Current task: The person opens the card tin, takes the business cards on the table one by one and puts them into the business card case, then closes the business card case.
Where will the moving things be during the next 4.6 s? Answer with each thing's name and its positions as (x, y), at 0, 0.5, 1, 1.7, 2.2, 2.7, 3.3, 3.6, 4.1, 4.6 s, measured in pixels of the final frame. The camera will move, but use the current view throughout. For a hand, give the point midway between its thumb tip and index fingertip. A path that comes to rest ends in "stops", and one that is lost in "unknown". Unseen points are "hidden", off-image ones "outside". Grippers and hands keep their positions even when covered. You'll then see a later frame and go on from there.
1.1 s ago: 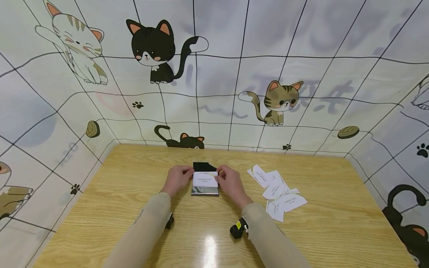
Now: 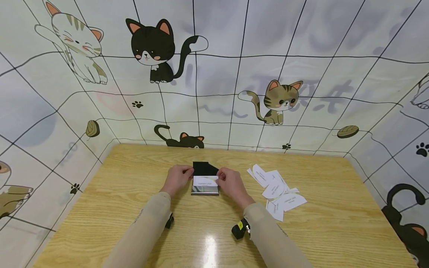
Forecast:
white business card: (274, 190) (274, 190) (274, 190) (274, 190) (274, 190) (272, 190) (272, 190) (272, 191) (269, 193) (260, 190)
right hand: (219, 179) (219, 183) (224, 181) (251, 180) (266, 185) (276, 186) (277, 185) (278, 184) (276, 183) (267, 179)

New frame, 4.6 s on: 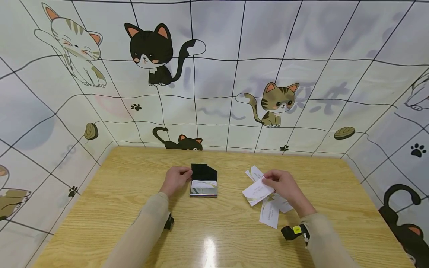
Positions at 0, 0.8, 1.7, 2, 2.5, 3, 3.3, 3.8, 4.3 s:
white business card: (257, 191) (232, 187) (215, 179) (213, 179) (209, 180) (207, 179) stops
right hand: (265, 180) (244, 180) (230, 176) (227, 176) (223, 176) (221, 176) (219, 175) stops

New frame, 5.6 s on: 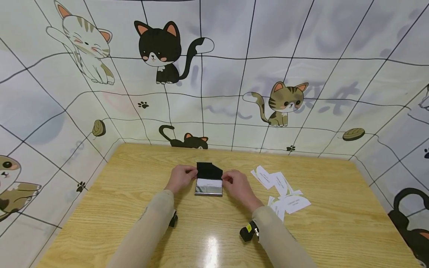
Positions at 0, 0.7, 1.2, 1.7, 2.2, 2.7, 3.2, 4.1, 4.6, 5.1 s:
white business card: (265, 177) (265, 176) (264, 176) (265, 176) (264, 176) (264, 176) (260, 176) (241, 177) (233, 175) (222, 178)
right hand: (226, 181) (256, 176) (271, 179) (272, 182) (272, 182) (272, 180) (271, 176) (253, 175) (244, 173) (234, 175)

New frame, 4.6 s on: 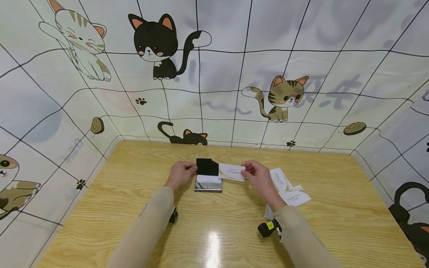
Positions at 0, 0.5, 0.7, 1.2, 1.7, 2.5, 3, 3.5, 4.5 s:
white business card: (232, 172) (221, 174) (218, 175) (212, 175) (210, 175) (209, 176) (209, 178) stops
right hand: (244, 169) (233, 171) (230, 172) (225, 172) (222, 170) (221, 171) (221, 176) (221, 178) (236, 175)

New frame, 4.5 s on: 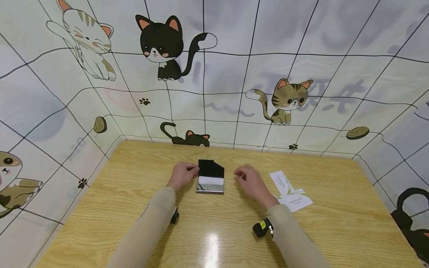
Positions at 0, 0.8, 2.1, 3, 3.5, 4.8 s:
white business card: (282, 182) hidden (282, 181) (269, 175) (260, 173) (227, 176)
right hand: (238, 177) (273, 175) (292, 191) (282, 176) (274, 173) (239, 172)

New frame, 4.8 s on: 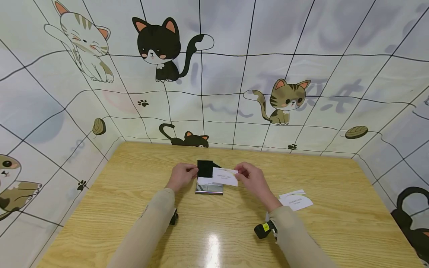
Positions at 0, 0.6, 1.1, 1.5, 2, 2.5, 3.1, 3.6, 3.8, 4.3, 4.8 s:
white business card: (225, 176) (218, 178) (212, 178) (210, 177) (210, 179) stops
right hand: (238, 173) (230, 173) (224, 173) (223, 172) (222, 175) (222, 178) (222, 181) (222, 181) (226, 181) (244, 177) (262, 178)

